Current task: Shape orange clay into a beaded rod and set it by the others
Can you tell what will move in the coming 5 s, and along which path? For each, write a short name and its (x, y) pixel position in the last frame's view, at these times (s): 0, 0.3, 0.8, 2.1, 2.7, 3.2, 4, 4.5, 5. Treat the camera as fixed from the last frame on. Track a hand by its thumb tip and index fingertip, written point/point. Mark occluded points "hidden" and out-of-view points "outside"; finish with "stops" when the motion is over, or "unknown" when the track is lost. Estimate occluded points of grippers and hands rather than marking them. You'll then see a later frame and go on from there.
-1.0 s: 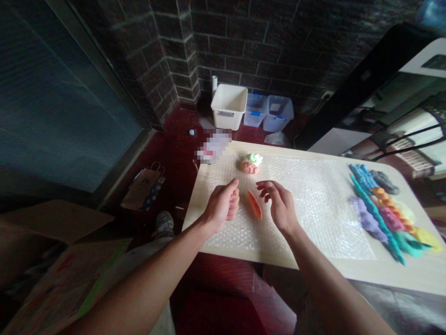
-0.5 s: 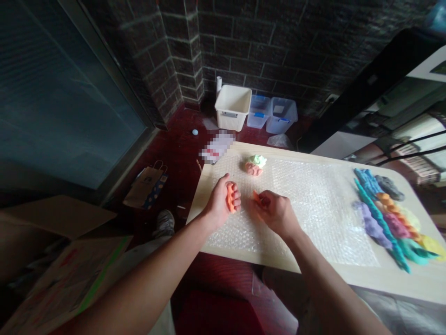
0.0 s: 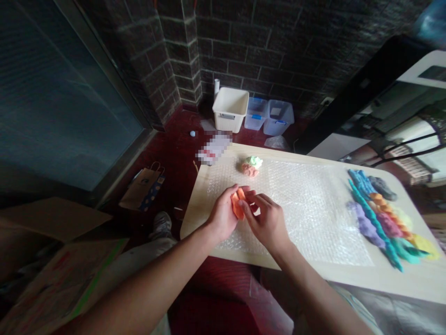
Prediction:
orange clay rod: (236, 206) (233, 208) (235, 212) (232, 197) (228, 191) (248, 217) (252, 205) (254, 204) (259, 206)
orange clay rod: (242, 196) (240, 204) (239, 206) (257, 192) stops
left hand: (240, 185)/(249, 189) (239, 183)/(240, 188) (240, 184)/(251, 191) (234, 182)/(238, 189) (230, 171)/(222, 199) (259, 214)/(260, 214) (259, 210)/(260, 206) (250, 209)/(256, 203) (257, 210)/(257, 208)
right hand: (242, 202)/(241, 200) (248, 208)/(249, 193) (246, 217)/(245, 208) (265, 191)/(265, 193) (270, 189)/(265, 193) (250, 206)/(249, 203) (256, 212)/(253, 201) stops

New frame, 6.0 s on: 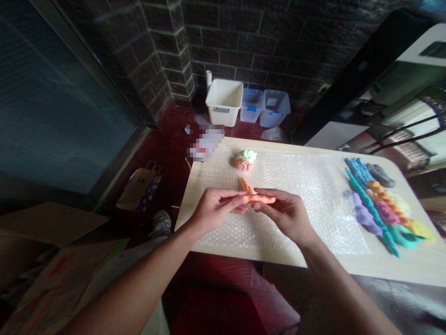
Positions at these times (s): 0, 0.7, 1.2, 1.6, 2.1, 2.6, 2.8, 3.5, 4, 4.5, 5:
orange clay rod: (258, 198) (252, 200) (227, 194) (227, 200) (217, 193) (215, 189) stops
left hand: (247, 198)/(249, 192) (244, 205)/(245, 192) (232, 203)/(230, 206) (234, 191)/(233, 193) (241, 194)/(219, 206) (238, 189)/(219, 199) (234, 187)/(213, 200) (235, 188)/(211, 201) (236, 191)/(212, 199) stops
right hand: (256, 207)/(255, 192) (260, 206)/(259, 201) (269, 189)/(263, 186) (268, 189)/(261, 188) (266, 191)/(260, 188) (265, 191)/(259, 189) (265, 191)/(259, 189) (264, 192)/(258, 191) (262, 193)/(255, 195) (260, 194)/(255, 196) (262, 189)/(257, 191)

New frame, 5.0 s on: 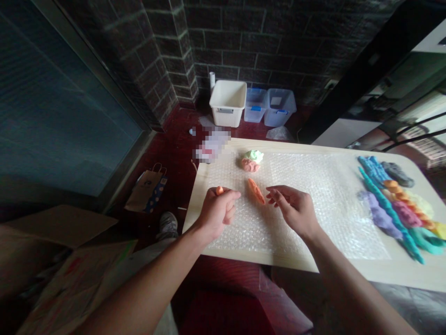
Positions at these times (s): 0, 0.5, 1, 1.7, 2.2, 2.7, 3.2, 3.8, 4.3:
orange clay rod: (220, 191) (219, 191) (233, 199) (228, 197) (228, 198) (230, 195) (239, 204) (241, 208) (243, 209)
orange clay rod: (256, 192) (256, 192) (253, 186) (288, 184) (293, 183) (285, 191) (277, 199) (268, 208) hidden
left hand: (244, 194)/(220, 202) (245, 195)/(220, 202) (228, 185)/(241, 188) (225, 183)/(235, 185) (227, 185)/(237, 187) (228, 185)/(236, 187) (261, 207)/(255, 200) (269, 211)/(263, 208) (268, 216)/(256, 215)
right hand: (271, 190)/(265, 193) (270, 186)/(267, 189) (254, 191)/(250, 188) (269, 183)/(284, 192) (271, 181)/(287, 191) (279, 172)/(289, 194) (284, 170)/(264, 191) (298, 170)/(287, 203) (283, 175)/(289, 201)

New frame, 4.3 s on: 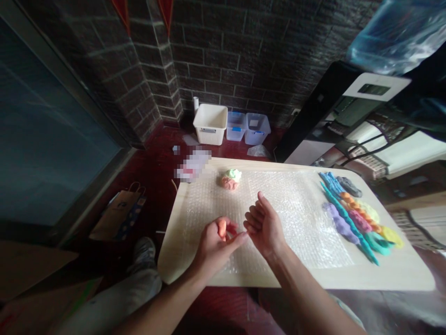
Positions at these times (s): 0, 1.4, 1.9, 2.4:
orange clay rod: (222, 228) (208, 227) (205, 225) (209, 224)
orange clay rod: hidden (255, 208) (252, 207) (246, 219)
left hand: (246, 234)/(235, 234) (223, 213)/(214, 222) (221, 212)/(207, 222) (218, 211)/(213, 216)
right hand: (256, 193)/(264, 217) (237, 208)/(253, 218) (236, 210)/(253, 218) (246, 206)/(249, 212)

